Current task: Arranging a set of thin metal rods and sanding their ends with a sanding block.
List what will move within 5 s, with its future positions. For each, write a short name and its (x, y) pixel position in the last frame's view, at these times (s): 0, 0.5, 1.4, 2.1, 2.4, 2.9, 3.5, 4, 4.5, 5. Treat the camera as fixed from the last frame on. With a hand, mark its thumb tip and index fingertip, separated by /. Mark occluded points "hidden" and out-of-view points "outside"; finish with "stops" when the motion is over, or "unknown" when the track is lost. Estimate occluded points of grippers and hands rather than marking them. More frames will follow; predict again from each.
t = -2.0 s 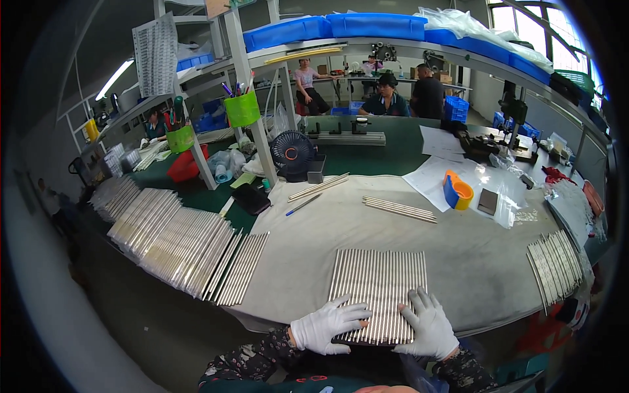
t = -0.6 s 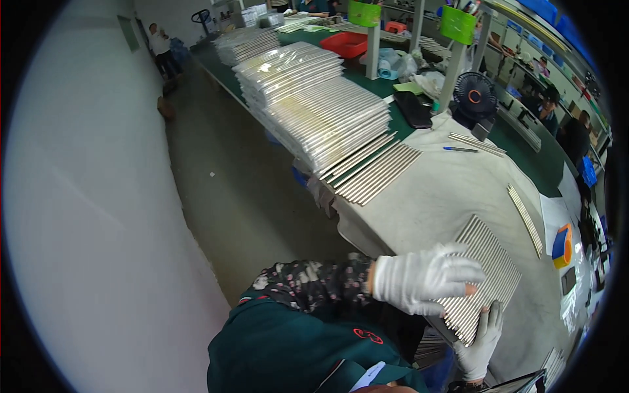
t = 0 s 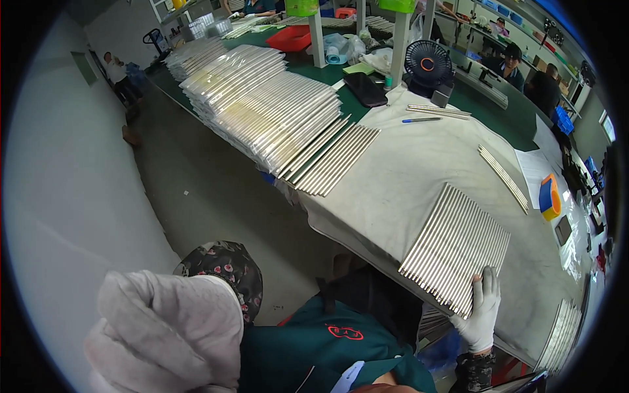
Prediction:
small bunch of metal rods: (555, 328) (555, 328) (555, 328) (555, 328) (555, 328) (555, 328) (554, 329) (552, 329) (545, 322) (518, 297)
wide row of metal rods: (456, 248) (455, 248) (455, 250) (453, 254) (445, 254) (430, 252) (409, 245) (409, 247) (422, 252) (437, 256)
left hand: outside outside outside (417, 295)/(461, 255) (404, 306)/(448, 275) (426, 240)/(434, 204) (412, 227)/(417, 197) (416, 231)/(419, 200) (427, 238)/(427, 209) (433, 252)/(442, 218)
right hand: (446, 317)/(480, 272) (445, 316)/(478, 275) (446, 316)/(480, 275) (433, 321)/(469, 278) (433, 317)/(466, 282) (548, 312)/(561, 313) (557, 326)/(563, 336) (555, 325)/(551, 342) (542, 322)/(544, 339) (509, 303)/(523, 316)

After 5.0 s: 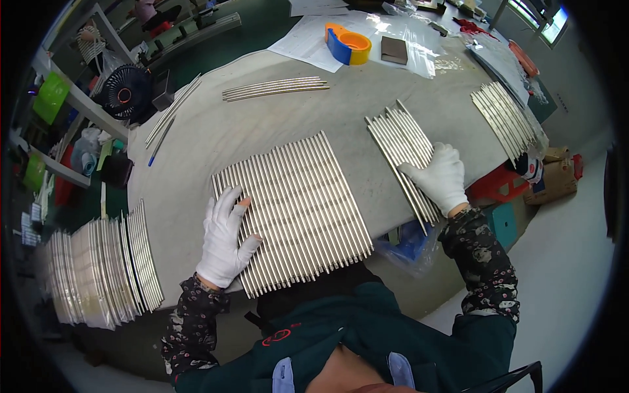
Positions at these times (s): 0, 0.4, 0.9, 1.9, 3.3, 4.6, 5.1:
small bunch of metal rods: (405, 159) (373, 182) (394, 181) (403, 177) stops
wide row of metal rods: (292, 211) (285, 213) (286, 214) (314, 205) stops
left hand: (265, 238)/(245, 199) (325, 240)/(335, 185) (392, 216)/(397, 171) (379, 132)/(378, 102) (385, 180)/(396, 148) unknown
right hand: (405, 168)/(435, 157) (379, 188)/(399, 154) (408, 180)/(409, 147) (451, 235)/(457, 201) (441, 229)/(443, 212) (434, 211)/(419, 218) (440, 210)/(420, 222)

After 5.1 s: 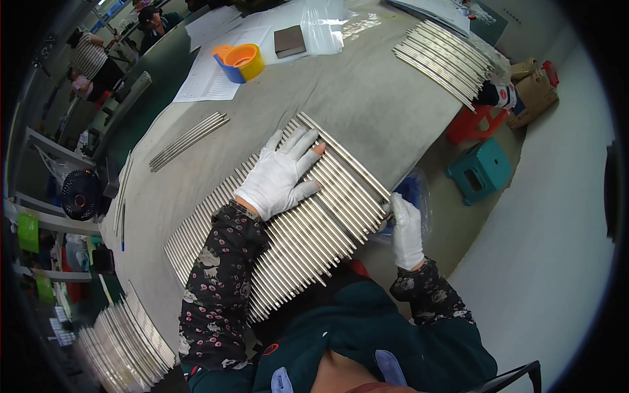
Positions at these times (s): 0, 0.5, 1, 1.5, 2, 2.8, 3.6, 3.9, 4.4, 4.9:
brown sanding block: (289, 41) (289, 41) (289, 41) (294, 42) (298, 60) (405, 125) (388, 176) (367, 166) (380, 180) (417, 207)
small bunch of metal rods: (336, 179) (342, 174) (346, 170) (347, 180) (344, 178) (340, 175) hidden hidden (341, 179) (339, 174)
left hand: (319, 188)/(321, 147) (322, 186)/(324, 144) (328, 187)/(327, 147) (333, 189)/(331, 149) (326, 188)/(324, 147) (323, 183)/(325, 144) unknown
right hand: (396, 194)/(381, 212) (432, 176)/(414, 198) (303, 71)/(295, 47) (298, 65)/(300, 58) (323, 77)/(322, 46) (408, 144)/(421, 110) (385, 199)/(388, 162) (369, 191)/(369, 157) (378, 196)/(374, 162) (415, 230)/(418, 195)

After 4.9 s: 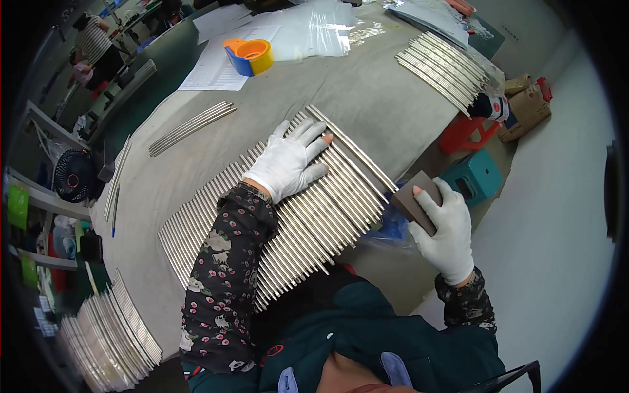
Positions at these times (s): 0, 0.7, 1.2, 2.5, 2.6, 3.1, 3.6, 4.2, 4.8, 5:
brown sanding block: (418, 201) (420, 196) (419, 196) (407, 198) (414, 193) (411, 195) (391, 208) (387, 200) (397, 209) (407, 214)
right hand: (414, 226)/(418, 191) (414, 220)/(423, 186) (411, 221)/(420, 186) (402, 224)/(407, 188) (407, 218)/(413, 181) (403, 220)/(411, 184) (383, 227)/(384, 193) (390, 228)/(384, 191) (398, 235)/(396, 200) (402, 241)/(404, 205)

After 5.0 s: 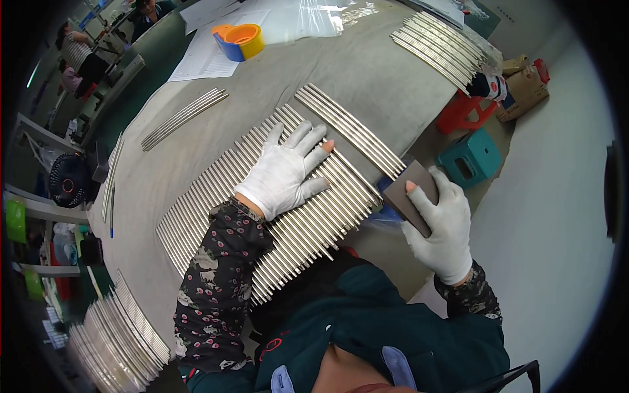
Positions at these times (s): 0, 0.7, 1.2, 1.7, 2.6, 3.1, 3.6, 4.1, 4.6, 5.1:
brown sanding block: (411, 196) (395, 199) (409, 211) (399, 207) (411, 192) (407, 190) (429, 165) (427, 158) (402, 199) (388, 216)
small bunch of metal rods: (338, 153) (338, 153) (336, 154) (336, 150) (339, 147) (341, 146) (342, 144) (343, 144) (348, 145) (342, 142)
right hand: (406, 224)/(407, 186) (397, 223)/(392, 186) (408, 237)/(410, 203) (396, 233)/(398, 199) (405, 215)/(412, 181) (404, 215)/(408, 182) (421, 191)/(430, 155) (426, 181)/(427, 148) (401, 225)/(403, 192) (386, 243)/(387, 209)

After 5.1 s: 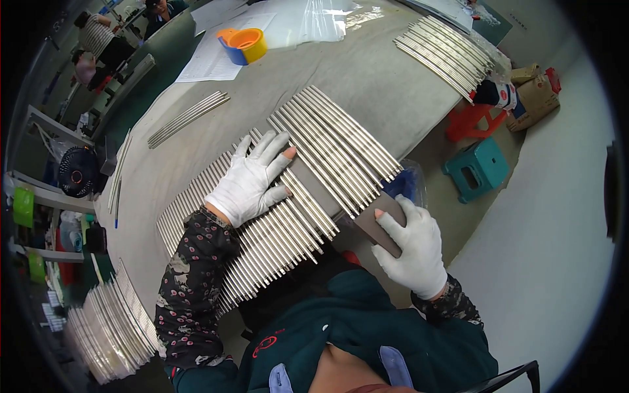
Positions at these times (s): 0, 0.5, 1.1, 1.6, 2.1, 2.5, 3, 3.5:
brown sanding block: (380, 222) (388, 221) (394, 198) (370, 173) (390, 202) (383, 198) (407, 223) (384, 222)
left hand: (294, 194)/(295, 149) (310, 186)/(308, 142) unknown
right hand: (377, 249)/(379, 215) (384, 247)/(388, 214) (386, 226)/(392, 187) (368, 200)/(368, 163) (390, 228)/(389, 190) (380, 223)/(381, 185) (401, 249)/(406, 216) (379, 250)/(382, 215)

